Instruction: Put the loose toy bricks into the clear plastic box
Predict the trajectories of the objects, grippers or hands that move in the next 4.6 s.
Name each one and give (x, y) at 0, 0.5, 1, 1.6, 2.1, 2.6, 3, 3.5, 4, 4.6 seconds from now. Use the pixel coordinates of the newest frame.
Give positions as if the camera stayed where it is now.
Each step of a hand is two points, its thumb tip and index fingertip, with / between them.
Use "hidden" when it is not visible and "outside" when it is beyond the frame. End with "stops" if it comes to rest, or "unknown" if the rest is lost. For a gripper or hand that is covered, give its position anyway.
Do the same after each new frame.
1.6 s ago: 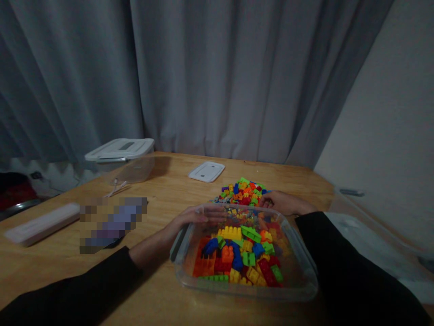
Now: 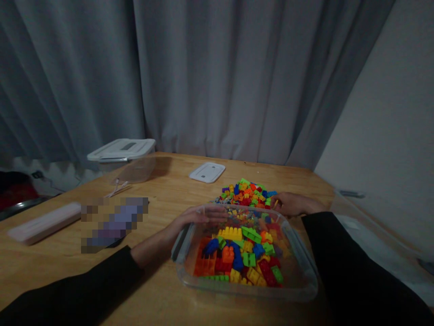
orange toy brick: hidden hidden hidden hidden hidden hidden hidden (267, 200) (268, 191) (235, 251)
right hand: (278, 215)/(275, 215) (277, 213)/(271, 213) (274, 195)/(267, 188) (268, 220)/(265, 217) (265, 219)/(267, 221) (264, 219)/(265, 217) (264, 220)/(265, 218) (270, 206)/(266, 203) (270, 195)/(266, 190) (247, 256)/(240, 256)

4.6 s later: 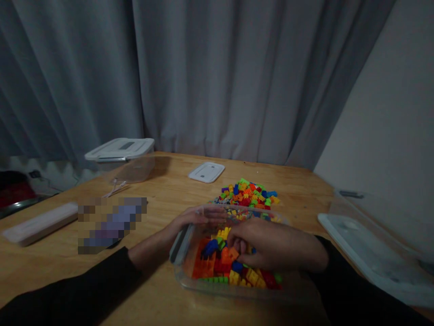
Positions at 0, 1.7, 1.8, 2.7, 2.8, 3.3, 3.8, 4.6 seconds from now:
orange toy brick: (234, 253) (235, 266) stops
right hand: (246, 258)/(239, 258) (241, 273)/(233, 269) (241, 274)/(233, 269) (241, 272)/(237, 267) stops

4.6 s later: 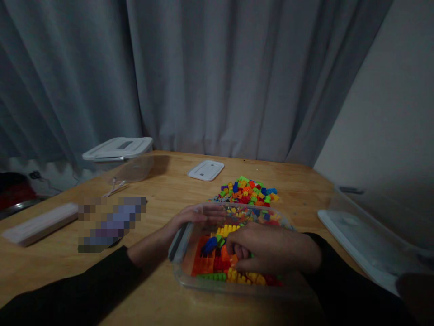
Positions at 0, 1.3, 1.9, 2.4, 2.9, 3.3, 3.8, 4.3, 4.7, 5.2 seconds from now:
small orange toy brick: hidden hidden hidden hidden hidden hidden hidden (264, 197) (259, 189) (239, 218)
right hand: (241, 269)/(235, 262) (242, 266)/(236, 262) (241, 270)/(234, 264) (244, 240)/(239, 238) (269, 200)/(269, 201) (265, 208)/(264, 206) (260, 206)/(260, 203) (264, 201)/(263, 202) (262, 193)/(261, 192) (243, 226)/(243, 226)

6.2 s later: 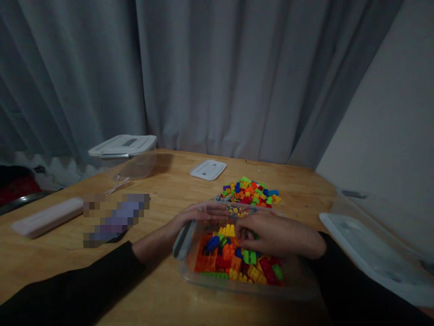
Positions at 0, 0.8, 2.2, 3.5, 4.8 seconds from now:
right hand: (245, 244)/(242, 244) (278, 203)/(276, 200) (268, 212)/(266, 211) (274, 208)/(271, 208) (256, 244)/(257, 253)

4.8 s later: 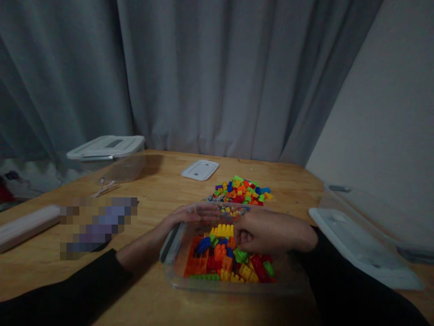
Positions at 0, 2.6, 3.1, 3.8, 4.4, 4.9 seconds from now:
red toy brick: hidden (259, 200) (258, 198) (255, 190) (251, 223) (246, 230)
right hand: (247, 243)/(248, 252) (265, 206)/(258, 207) (264, 201)/(255, 200) (259, 190)/(251, 187) (259, 217)/(246, 218) (254, 223)/(246, 228)

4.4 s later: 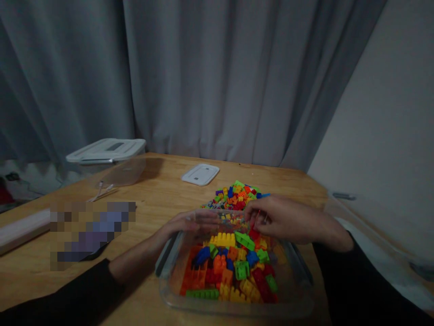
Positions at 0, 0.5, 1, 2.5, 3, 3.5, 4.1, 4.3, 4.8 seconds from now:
clear plastic box with gray latches: (236, 264) (236, 264) (236, 264) (236, 264) (234, 274) stops
red toy brick: (254, 234) (247, 240) hidden (244, 253) stops
left hand: (201, 225)/(220, 214) (200, 224)/(218, 213) (200, 227)/(219, 216) (194, 232)/(217, 213) (186, 237)/(216, 217) (191, 234)/(219, 219) stops
right hand: (261, 226)/(247, 227) (256, 232)/(247, 237) unknown

